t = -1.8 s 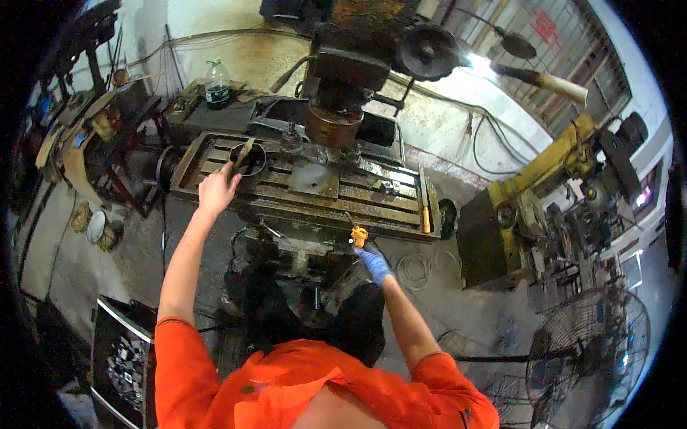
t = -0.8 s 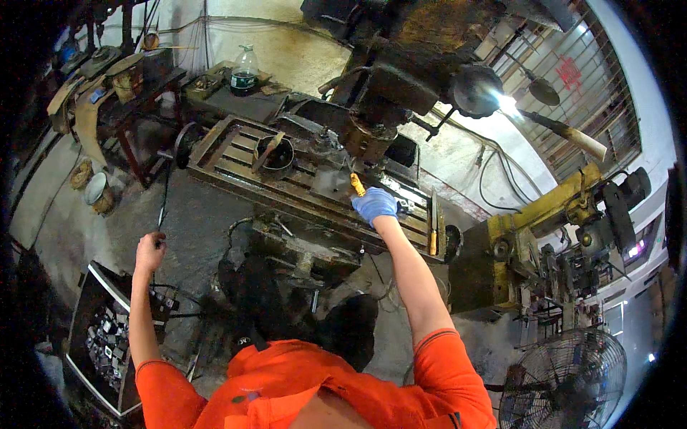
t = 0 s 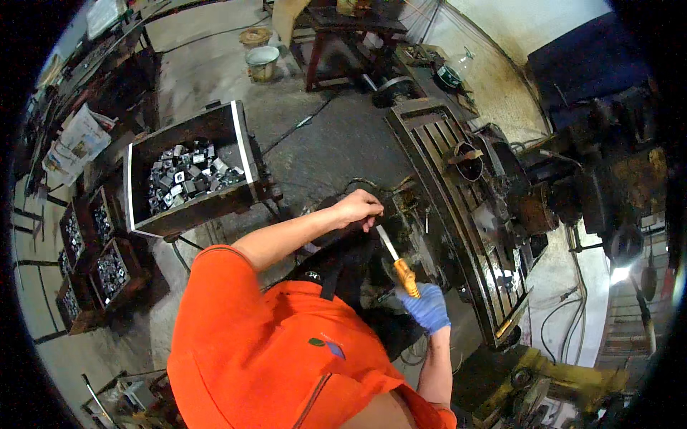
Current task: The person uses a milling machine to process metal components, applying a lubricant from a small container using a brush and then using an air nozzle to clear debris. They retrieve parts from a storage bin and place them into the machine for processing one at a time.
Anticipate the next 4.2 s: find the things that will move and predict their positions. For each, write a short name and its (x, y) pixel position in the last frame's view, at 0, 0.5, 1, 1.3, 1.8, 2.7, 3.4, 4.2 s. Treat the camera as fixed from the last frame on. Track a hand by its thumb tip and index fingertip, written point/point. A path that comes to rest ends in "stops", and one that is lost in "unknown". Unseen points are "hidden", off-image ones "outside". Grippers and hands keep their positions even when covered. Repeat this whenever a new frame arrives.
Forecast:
yellow-handled screwdriver: (399, 265) (432, 287) (420, 287) (420, 287) (407, 284) (377, 232) (438, 258) (466, 284)
small square metal block: hidden hidden hidden (221, 150) (287, 110) (333, 147) (434, 207) (509, 225)
left hand: (383, 207)/(381, 215) (224, 153)/(230, 142) (222, 172)/(224, 166) (222, 154)/(218, 142) (284, 102)/(284, 105) (329, 128)/(324, 139) (415, 187)/(412, 189) (487, 217)/(491, 213)
right hand: (397, 294)/(404, 296) (419, 315)/(425, 314) (408, 312)/(417, 310) (407, 312)/(416, 307) (395, 309)/(404, 300) (373, 260)/(389, 264) (426, 280)/(432, 290) (454, 292)/(459, 292)

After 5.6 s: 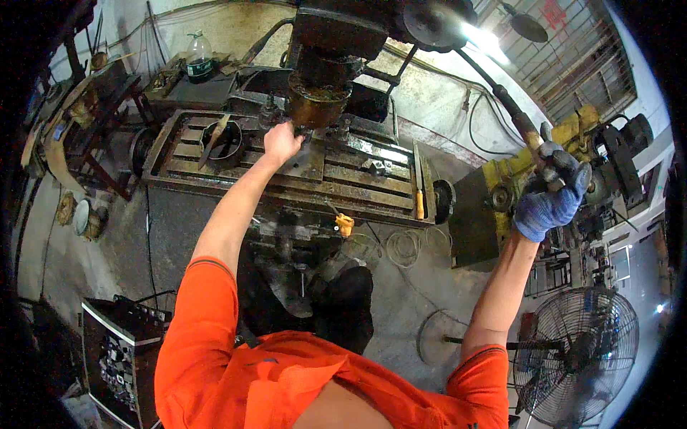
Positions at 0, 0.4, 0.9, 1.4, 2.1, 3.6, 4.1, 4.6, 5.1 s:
yellow-handled screwdriver: (341, 221) (341, 221) (341, 221) (341, 221) (341, 221) (341, 221) (341, 221) (361, 203) (320, 156)
machine feed lever with pipe handle: (520, 118) (507, 126) (502, 129) (492, 131) (492, 141) hidden (560, 59) stops
small square metal block: hidden hidden hidden hidden hidden (75, 301) (120, 236) (143, 232) (159, 250)
left hand: (302, 138)/(290, 135) (303, 139)/(290, 136) (274, 151)/(277, 136) (130, 221)/(129, 208) (107, 324)/(104, 321) (69, 306)/(71, 294) (126, 244)/(124, 220) (147, 235)/(151, 225) (156, 246)/(161, 238)
right hand: (582, 174)/(558, 155) (563, 187)/(535, 180) (553, 190)/(533, 188) (535, 193)/(509, 191) (524, 198)/(504, 189) unknown

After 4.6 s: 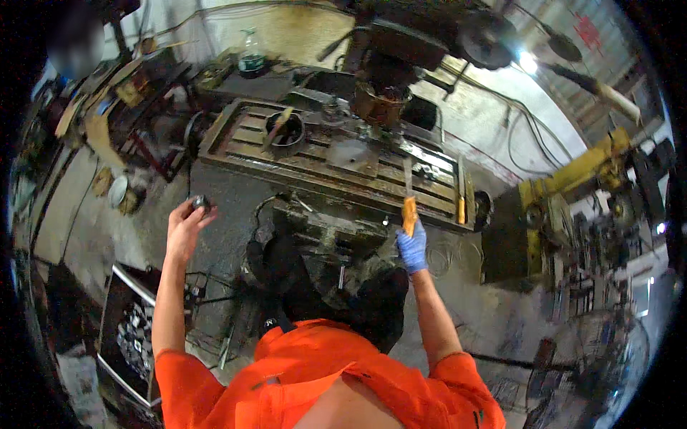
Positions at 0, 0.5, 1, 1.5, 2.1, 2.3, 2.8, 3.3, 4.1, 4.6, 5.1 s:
yellow-handled screwdriver: (409, 203) (376, 155) (378, 223) (394, 166) (398, 200) (390, 211) (392, 217) stops
wooden-handled brush: (278, 127) (278, 127) (278, 127) (278, 127) (278, 127) (278, 127) (278, 127) (278, 127) (280, 123) (303, 131) (346, 130)
machine feed lever with pipe handle: (587, 84) (587, 84) (587, 84) (587, 84) (587, 84) (587, 84) (587, 84) (553, 131) (542, 138) (546, 137) (537, 141)
small square metal block: (200, 203) (213, 222) (300, 189) (361, 132) (366, 133) (364, 131) (356, 131) (361, 134) stops
left hand: (202, 207)/(205, 199) (209, 219)/(213, 212) (303, 190)/(297, 180) (353, 153)/(356, 136) (360, 143)/(360, 136) (360, 141)/(357, 131) (355, 138)/(344, 126) (357, 139)/(346, 134) (282, 142)/(278, 117) (287, 137)/(289, 136) (344, 131)/(342, 129)
right hand: (396, 228)/(402, 218) (380, 176)/(392, 180) (395, 245)/(410, 248) (398, 192)/(412, 198) (399, 217)/(403, 210) (386, 225)/(393, 221) (574, 142)/(571, 126) (602, 195)/(584, 177) (584, 202)/(565, 190) (587, 201)/(568, 185) (576, 205)/(554, 195)

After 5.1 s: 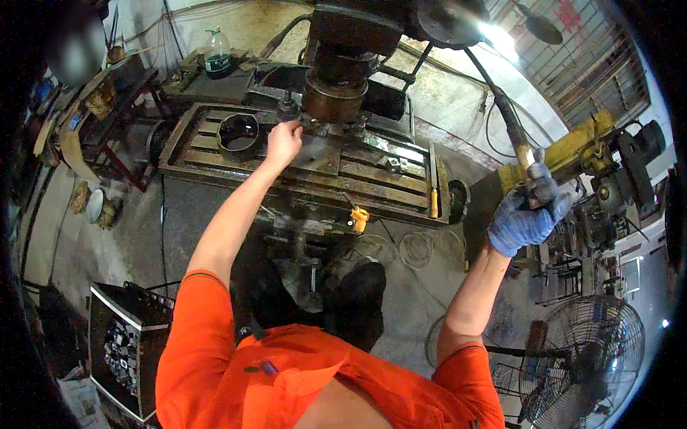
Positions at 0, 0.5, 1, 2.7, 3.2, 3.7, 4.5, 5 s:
yellow-handled screwdriver: (357, 216) (357, 216) (357, 216) (357, 216) (357, 216) (357, 216) (355, 187) (329, 148)
wooden-handled brush: (305, 125) (318, 146) (311, 151) (313, 129) (286, 121) (232, 130) stops
machine feed lever with pipe handle: (512, 124) (502, 128) (492, 130) hidden hidden (570, 49) stops
left hand: (301, 127)/(299, 125) (305, 145)/(305, 142) (300, 152)/(298, 147) (303, 134)/(301, 129) (269, 132)/(269, 127) (230, 146)/(225, 136) (162, 251)/(162, 239) (179, 238)/(178, 229)
right hand: (559, 196)/(533, 185) (544, 198)/(521, 200) (529, 202)/(507, 210) unknown

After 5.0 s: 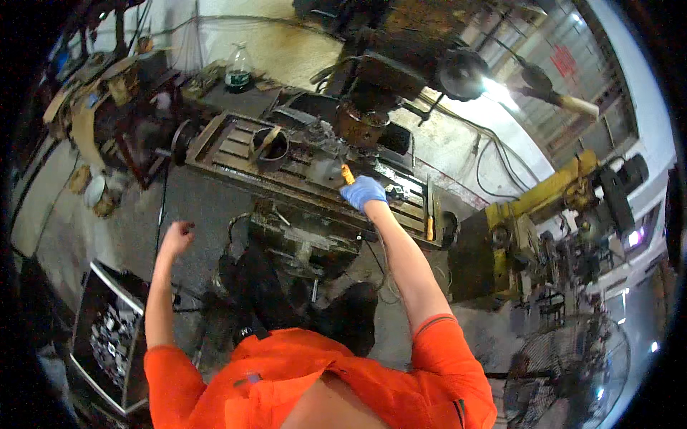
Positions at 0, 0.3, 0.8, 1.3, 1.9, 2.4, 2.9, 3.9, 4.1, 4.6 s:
yellow-handled screwdriver: (346, 171) (333, 172) (288, 256) (268, 275) (279, 263) (300, 282) (294, 274) (265, 261) (315, 252) (370, 218)
small square metal block: hidden hidden hidden hidden hidden hidden (125, 296) (189, 224) (277, 209) (336, 157)
left hand: (190, 234)/(190, 225) (204, 223)/(205, 222) (252, 220)/(258, 215) (245, 214)/(251, 212) (238, 222)/(243, 219) (112, 261)/(114, 254) (133, 311)/(132, 304) (191, 222)/(191, 217) (276, 209)/(266, 208) (327, 167)/(330, 159)
right hand: (344, 188)/(357, 191) (340, 196)/(343, 197) (295, 283)/(309, 279) (281, 296)/(293, 287) (293, 288)/(307, 285) (315, 304)/(318, 296) (311, 297)/(314, 291) (285, 285)/(302, 278) (329, 275)/(347, 274) (365, 232)/(370, 226)

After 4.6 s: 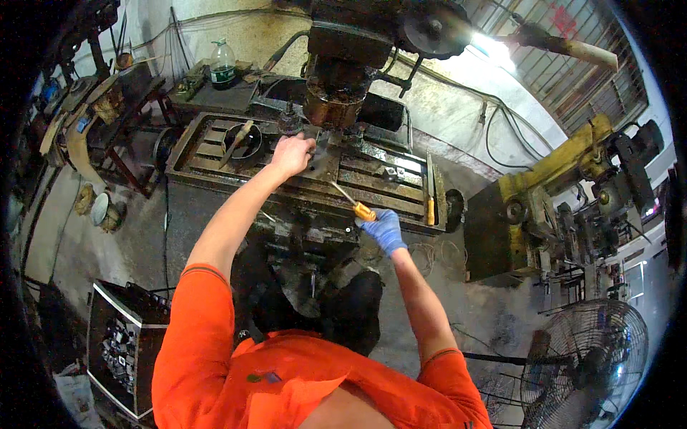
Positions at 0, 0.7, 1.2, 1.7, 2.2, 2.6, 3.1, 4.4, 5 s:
yellow-handled screwdriver: (359, 207) (353, 222) stops
machine feed lever with pipe handle: (556, 46) (556, 46) (521, 96) (499, 122) (492, 121) (486, 127) (481, 134) (538, 103) hidden
left hand: (308, 156)/(310, 147) (316, 142)/(304, 131) (314, 144)/(303, 140) (317, 145)/(305, 140) (285, 161)/(286, 147) (264, 180)/(266, 168) (256, 179)/(258, 164) (139, 313)/(138, 308) (134, 309)/(130, 304)
right hand: (356, 222)/(362, 215) (449, 199)/(452, 191) (589, 153)/(574, 133) (543, 182)/(531, 171) (526, 183)/(516, 186) (517, 186)/(504, 189) (512, 191)/(494, 183) (579, 143)/(585, 123) (445, 213)/(451, 198)

